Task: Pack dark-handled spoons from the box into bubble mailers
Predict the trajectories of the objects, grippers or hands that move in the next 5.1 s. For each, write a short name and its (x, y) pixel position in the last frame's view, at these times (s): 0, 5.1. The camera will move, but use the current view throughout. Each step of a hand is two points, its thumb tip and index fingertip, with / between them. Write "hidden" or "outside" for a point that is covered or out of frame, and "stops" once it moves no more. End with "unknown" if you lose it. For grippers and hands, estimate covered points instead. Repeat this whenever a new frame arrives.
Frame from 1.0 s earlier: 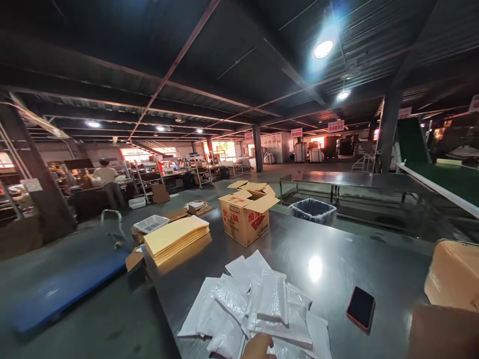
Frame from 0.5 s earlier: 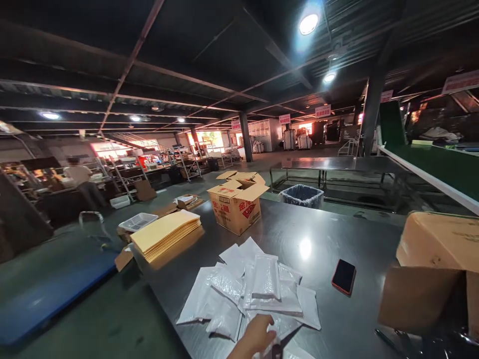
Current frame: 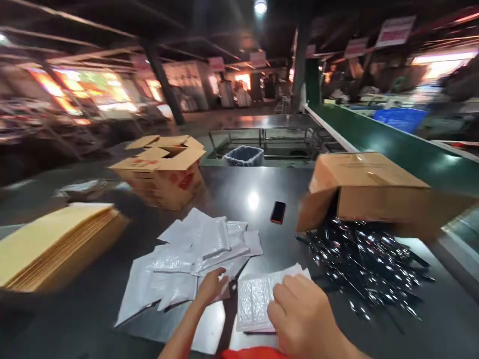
right hand: (266, 303)/(270, 316) (377, 269)/(379, 269)

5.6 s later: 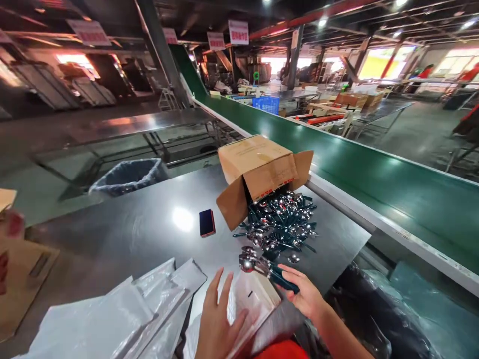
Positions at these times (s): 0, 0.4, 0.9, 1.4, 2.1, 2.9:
bunch of dark-handled spoons: (272, 265) (257, 320) (240, 314) (256, 306) (239, 310) (241, 308)
left hand: (240, 304)/(237, 277) (231, 323)/(241, 304) (249, 340)/(250, 335) (254, 322)/(258, 321) unknown

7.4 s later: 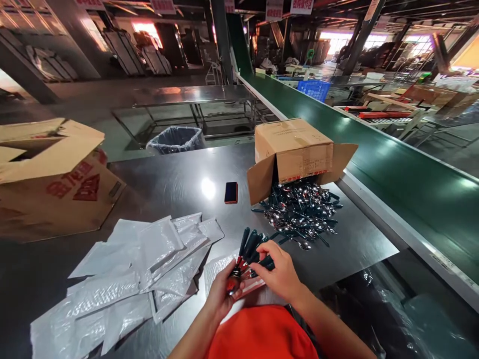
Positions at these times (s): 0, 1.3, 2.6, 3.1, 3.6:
bunch of dark-handled spoons: (247, 259) (246, 268) hidden hidden (260, 265)
left hand: (236, 259)/(242, 263) (236, 267)/(236, 272) unknown
right hand: (256, 257)/(256, 253) (261, 260)/(260, 262) unknown

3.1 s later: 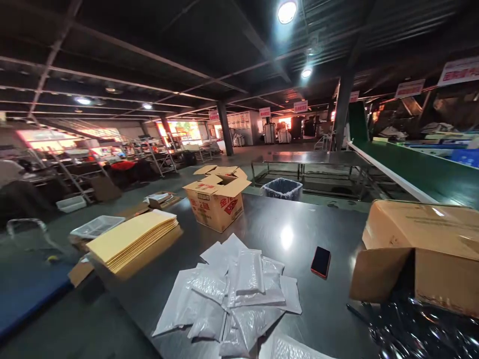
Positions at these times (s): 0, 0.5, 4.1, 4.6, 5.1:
white bubble mailer: (293, 350) (293, 350) hidden hidden outside

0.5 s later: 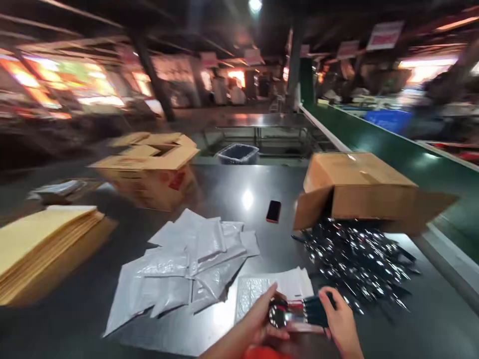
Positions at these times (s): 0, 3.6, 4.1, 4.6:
white bubble mailer: (266, 291) hidden hidden (312, 337)
right hand: (325, 294)/(325, 299) outside outside (362, 334)/(338, 323)

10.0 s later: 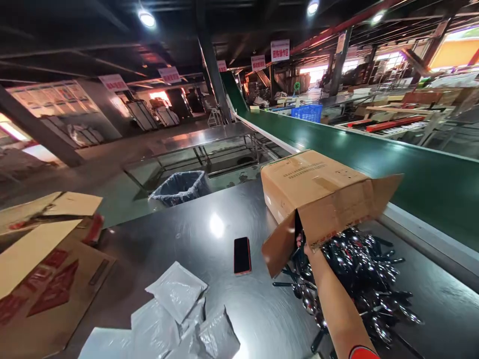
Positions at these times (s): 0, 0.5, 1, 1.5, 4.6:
bunch of dark-handled spoons: hidden (338, 313) (364, 329) (406, 355) outside

